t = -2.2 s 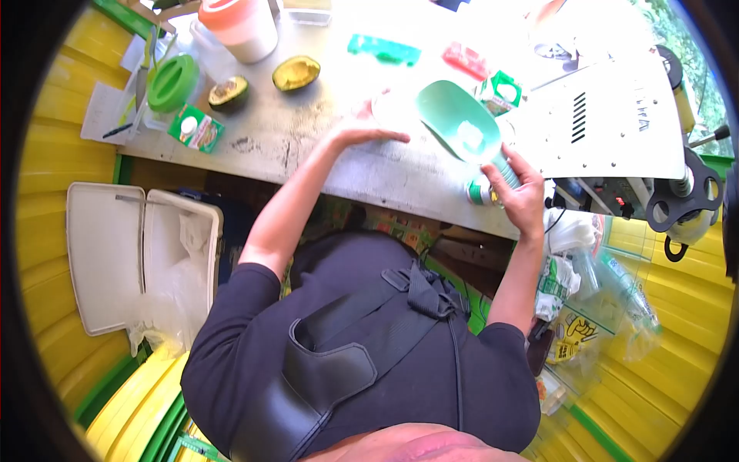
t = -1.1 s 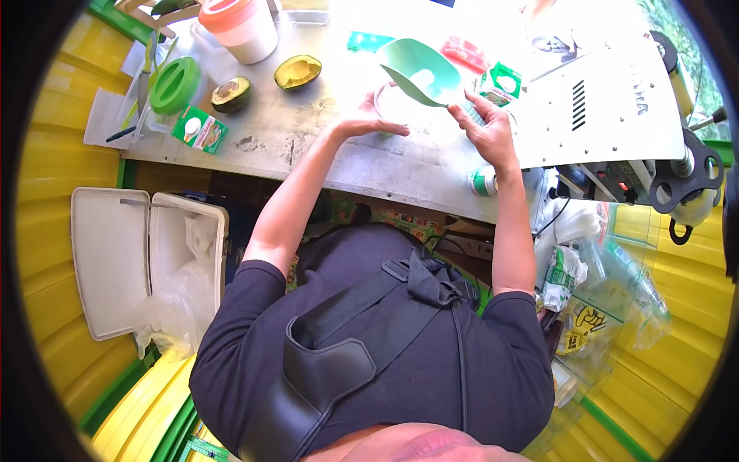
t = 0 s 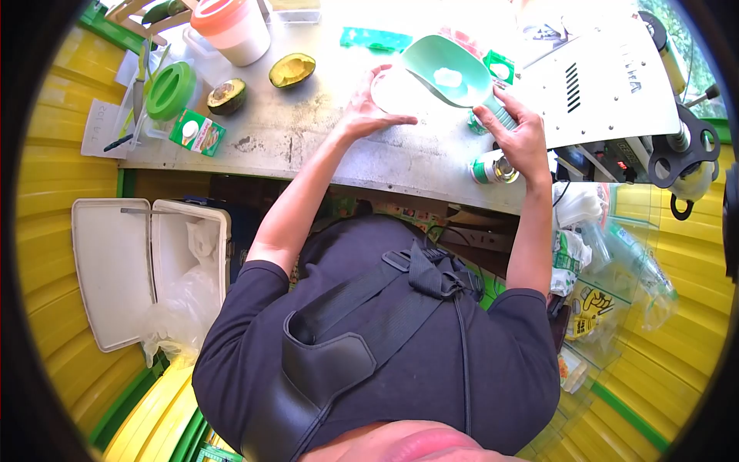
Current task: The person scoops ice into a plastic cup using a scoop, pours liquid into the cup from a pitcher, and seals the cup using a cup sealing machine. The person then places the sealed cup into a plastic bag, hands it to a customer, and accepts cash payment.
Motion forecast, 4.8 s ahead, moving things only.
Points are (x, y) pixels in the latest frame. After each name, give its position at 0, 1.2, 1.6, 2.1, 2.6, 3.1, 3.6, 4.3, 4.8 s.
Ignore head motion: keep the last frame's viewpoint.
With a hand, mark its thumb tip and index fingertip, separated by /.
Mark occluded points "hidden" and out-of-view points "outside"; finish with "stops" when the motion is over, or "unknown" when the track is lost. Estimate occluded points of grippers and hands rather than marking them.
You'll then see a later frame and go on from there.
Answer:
mint green ice scoop: (453, 75) (457, 91) (453, 83) (454, 95) (449, 95) (449, 90) (479, 65) (147, 314) (163, 341)
clear plastic bag of ice: (182, 312) (182, 312) (182, 312) (182, 312) (182, 312) (182, 312) (182, 312) (182, 312) (191, 326)
left hand: (414, 120)/(387, 67) (411, 119)/(389, 75) (408, 117)/(389, 76) (408, 121)/(391, 70) (401, 118)/(389, 73) (409, 119)/(389, 76) (372, 131)/(350, 82) (160, 373)/(158, 374) (196, 345)/(185, 339)
right hand: (477, 111)/(491, 91) (479, 125)/(490, 93) (478, 122)/(488, 87) (479, 129)/(489, 94) (476, 132)/(484, 97) (473, 132)/(486, 97) (502, 108)/(519, 85) (162, 304)/(136, 296) (169, 340)/(165, 332)

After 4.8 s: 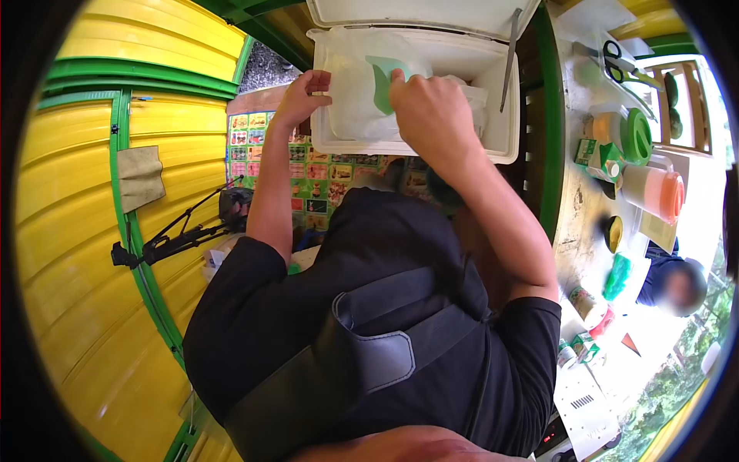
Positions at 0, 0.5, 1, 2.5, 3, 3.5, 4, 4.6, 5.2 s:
mint green ice scoop: (387, 83) (411, 74) (419, 61) (428, 86) (371, 71) (341, 63) (369, 71) (425, 92) (601, 278)
clear plastic bag of ice: (360, 92) (360, 92) (368, 93) (368, 85) (345, 84) (375, 78) (362, 93) (364, 81) (364, 81)
left hand: (329, 100)/(329, 78) (321, 81)/(320, 74) (332, 88)/(325, 70) (340, 64)/(338, 41) (284, 56)/(290, 46) (324, 70)/(328, 62) (334, 79)/(338, 65) (275, 53)/(274, 50) (577, 174)/(589, 158)
right hand: (398, 101)/(409, 93) (429, 82)/(428, 89) (438, 70)/(448, 58) (453, 116)/(458, 90) (407, 86)/(405, 87) (338, 103)/(335, 94) (393, 86)/(393, 65) (438, 131)/(452, 103) (578, 315)/(593, 304)

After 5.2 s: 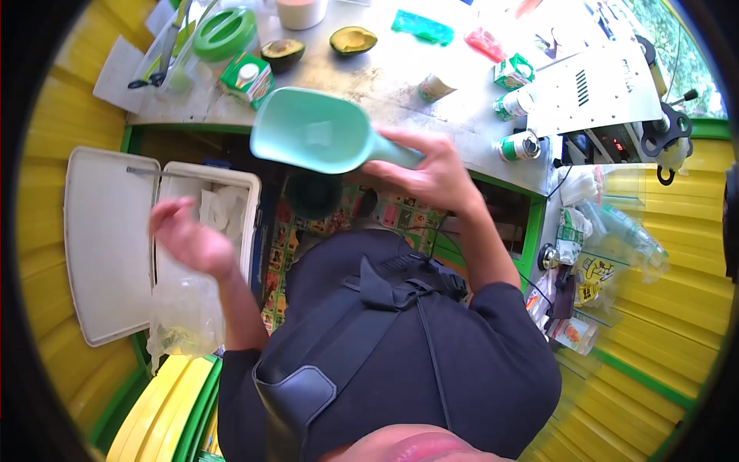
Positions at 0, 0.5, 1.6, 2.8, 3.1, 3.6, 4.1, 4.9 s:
mint green ice scoop: (321, 133) (505, 107) (497, 83) (221, 296) (179, 327) (163, 311) (163, 307) (170, 309)
clear plastic bag of ice: (187, 314) (187, 314) (187, 314) (187, 314) (192, 314) (207, 295) (202, 305) (192, 299)
left hand: (183, 223)/(172, 203) (460, 96)/(431, 62) (420, 103)/(404, 59) (87, 411)/(80, 384) (154, 371)/(152, 370) (183, 319)/(177, 315) (170, 311)/(161, 305) (169, 309)/(167, 305)
right hand: (372, 170)/(371, 130) (521, 140)/(528, 125) (526, 120)/(527, 101) (257, 283)/(231, 262) (196, 322)/(176, 305) (187, 323)/(165, 315) (189, 316)/(165, 308) (194, 315)/(177, 312)

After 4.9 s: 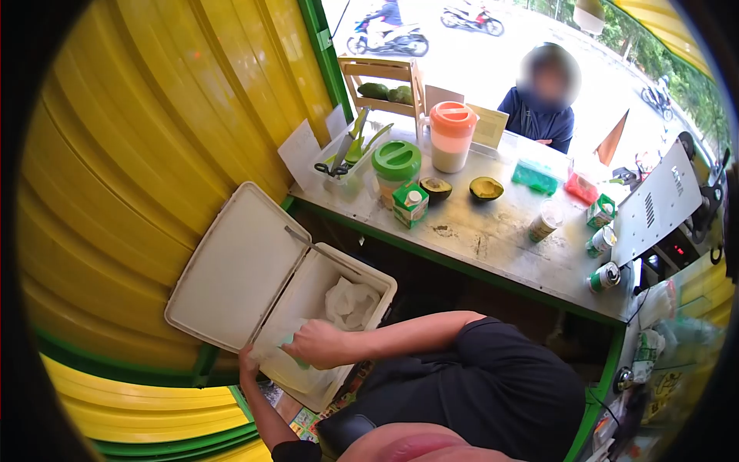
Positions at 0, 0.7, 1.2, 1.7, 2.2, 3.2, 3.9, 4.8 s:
mint green ice scoop: (291, 340) (293, 344) (289, 338) (287, 341) (278, 338) (280, 342) (266, 346) (261, 356)
clear plastic bag of ice: (283, 356) (294, 363) (298, 353) (296, 356) (302, 348) (301, 356) (303, 361) (304, 369)
left hand: (262, 350)/(260, 346) (249, 350)/(247, 342) (260, 359)/(255, 363) (246, 371)/(247, 369) (272, 365)/(266, 354) (267, 367)/(264, 363) stops
right hand: (311, 354)/(296, 345) (320, 346)/(290, 337) (314, 342)/(292, 332) (308, 345)/(288, 330) (300, 349)/(279, 338) (298, 344)/(277, 338) (284, 336)/(270, 346) (283, 351)/(269, 361)

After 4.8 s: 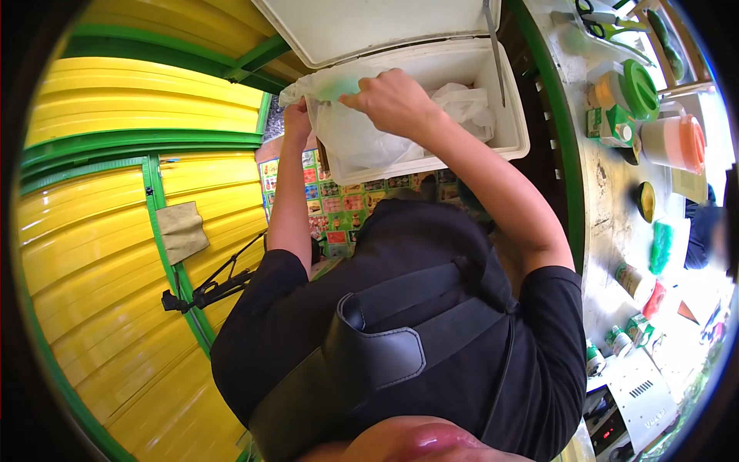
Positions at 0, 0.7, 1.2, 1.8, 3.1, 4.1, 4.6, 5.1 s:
mint green ice scoop: (339, 90) (363, 89) (365, 90) (363, 96) (380, 93) (452, 99) (632, 255) (633, 336)
clear plastic bag of ice: (358, 129) (367, 125) (366, 123) (369, 129) (360, 122) (372, 109) stops
left hand: (326, 104)/(323, 98) (334, 97)/(328, 89) (338, 95)/(331, 85) (335, 88)/(323, 78) (329, 93)/(326, 81) (263, 55)/(262, 34) (536, 32)/(544, 20) (622, 291)/(646, 256)
right hand: (373, 104)/(343, 101) (393, 101)/(371, 82) (400, 109)/(378, 88) (397, 117)/(380, 92) (410, 121)/(409, 89) (484, 145)/(489, 111) (614, 297)/(630, 280) (615, 361)/(625, 358)

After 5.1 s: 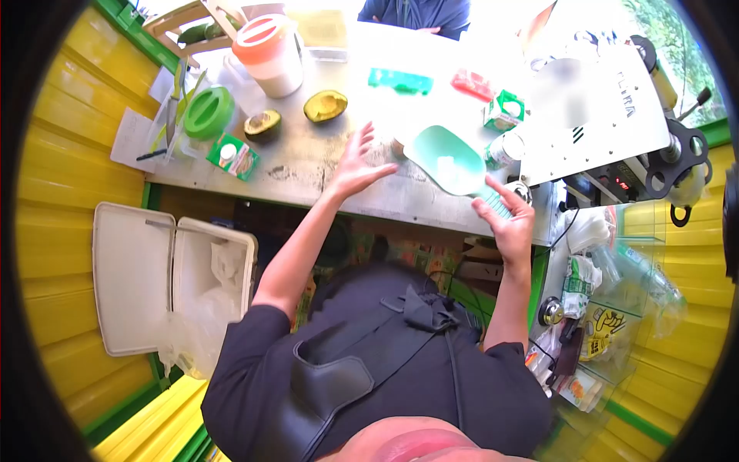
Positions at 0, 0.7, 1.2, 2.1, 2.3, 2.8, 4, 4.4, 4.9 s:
mint green ice scoop: (450, 164) (471, 148) (458, 161) (455, 153) (454, 150) (459, 147) (464, 150) stops
left hand: (397, 169)/(370, 123) (430, 147)/(401, 120) (428, 142)/(398, 104) (424, 144)/(394, 116) (422, 146)/(395, 114) (419, 149)/(398, 110) (422, 146)/(402, 111) (417, 147)/(389, 108) (417, 149)/(393, 111)
right hand: (476, 201)/(486, 175) (492, 184)/(502, 162) (489, 195)/(496, 169) (480, 187)/(486, 164) (480, 185)/(488, 163) (483, 180)/(492, 157) (490, 181)/(499, 158) (485, 177)/(496, 155) (489, 190)/(497, 166)

